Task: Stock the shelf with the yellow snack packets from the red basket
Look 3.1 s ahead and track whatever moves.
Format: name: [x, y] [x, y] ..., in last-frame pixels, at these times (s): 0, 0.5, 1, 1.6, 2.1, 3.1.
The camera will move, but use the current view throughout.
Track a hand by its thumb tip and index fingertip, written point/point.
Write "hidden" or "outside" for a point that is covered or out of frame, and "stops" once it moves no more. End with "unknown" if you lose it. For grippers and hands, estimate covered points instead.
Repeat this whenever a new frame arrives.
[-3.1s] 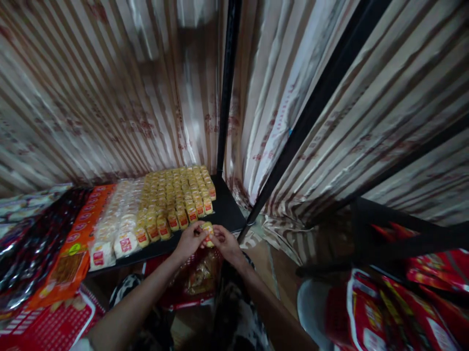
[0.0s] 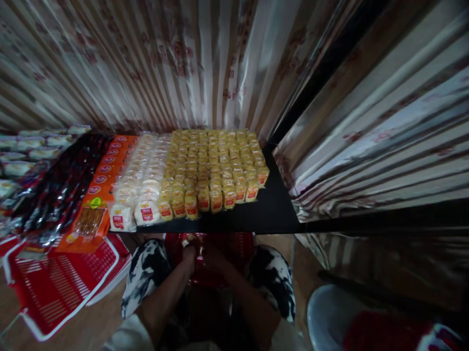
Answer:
yellow snack packet: hidden hidden [200, 249] [229, 254] [267, 232] [264, 185]
right hand: [202, 252]/[197, 247] [202, 248]/[196, 246] [205, 247]/[199, 245] [238, 255]/[235, 239] [269, 242]/[266, 234] [268, 189]/[269, 175]

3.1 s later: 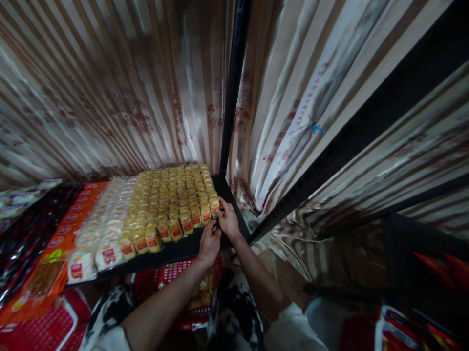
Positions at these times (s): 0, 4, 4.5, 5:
yellow snack packet: hidden [175, 305] [173, 331] [176, 314]
right hand: [219, 210]/[218, 198] [179, 312]/[174, 297] unknown

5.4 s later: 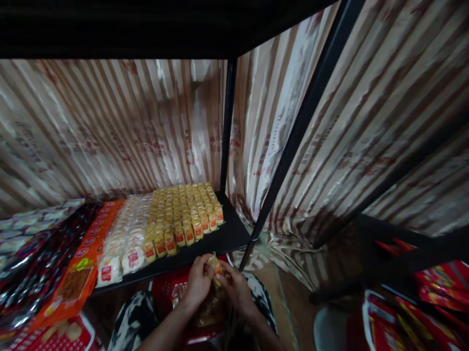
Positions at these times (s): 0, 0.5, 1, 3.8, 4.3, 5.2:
yellow snack packet: [215, 267] [227, 235] [223, 218] stops
yellow snack packet: hidden hidden hidden [188, 287] [207, 253] [206, 228]
left hand: [211, 265]/[214, 257] [223, 237]/[223, 225] [224, 235]/[225, 225] [189, 295]/[188, 293] [205, 258]/[205, 253] [206, 250]/[208, 238]
right hand: [218, 274]/[215, 262] [227, 243]/[227, 237] [224, 221]/[225, 216] [196, 288]/[194, 284] [212, 258]/[210, 249] [212, 231]/[211, 222]

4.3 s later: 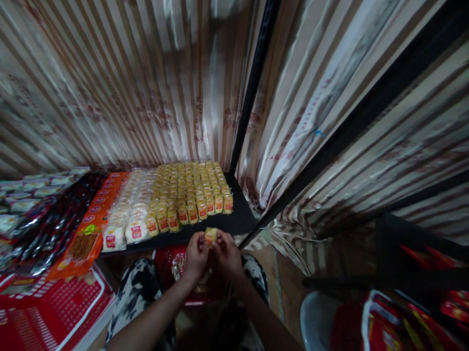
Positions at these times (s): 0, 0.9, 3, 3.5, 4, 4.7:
yellow snack packet: [210, 236] [211, 210] stops
yellow snack packet: hidden hidden hidden hidden [189, 270] [201, 255]
left hand: [208, 242]/[208, 236] [209, 232]/[213, 220] unknown
right hand: [215, 242]/[214, 232] [217, 215]/[217, 205] unknown

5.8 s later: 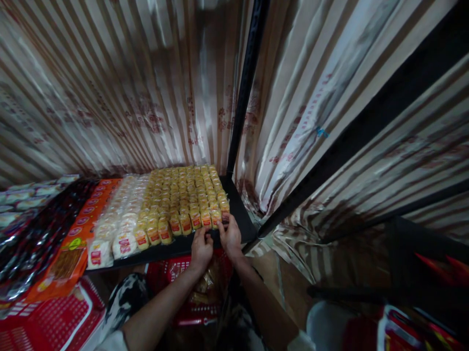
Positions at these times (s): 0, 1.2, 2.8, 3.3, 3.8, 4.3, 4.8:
yellow snack packet: hidden hidden hidden [184, 280] [186, 275] [195, 256] [225, 185]
right hand: [220, 220]/[221, 215] [221, 221]/[218, 218] [196, 282]/[194, 272] [187, 283]/[189, 283] [192, 275]/[193, 271] [200, 258]/[199, 254] [227, 189]/[226, 183]

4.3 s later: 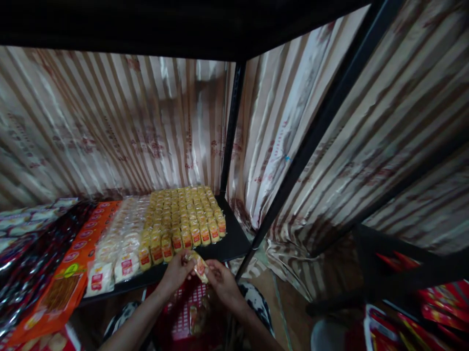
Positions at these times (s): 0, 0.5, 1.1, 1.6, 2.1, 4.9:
yellow snack packet: [199, 266] [220, 201] [220, 186] [215, 190] stops
left hand: [198, 258]/[195, 255] [218, 199]/[218, 194] [218, 183]/[218, 178] [212, 185]/[214, 185] [212, 188]/[213, 191] [189, 291]/[190, 293]
right hand: [204, 266]/[202, 266] [223, 204]/[221, 200] [222, 190]/[222, 185] [218, 194]/[217, 190] [216, 195]/[216, 190] [197, 290]/[197, 289]

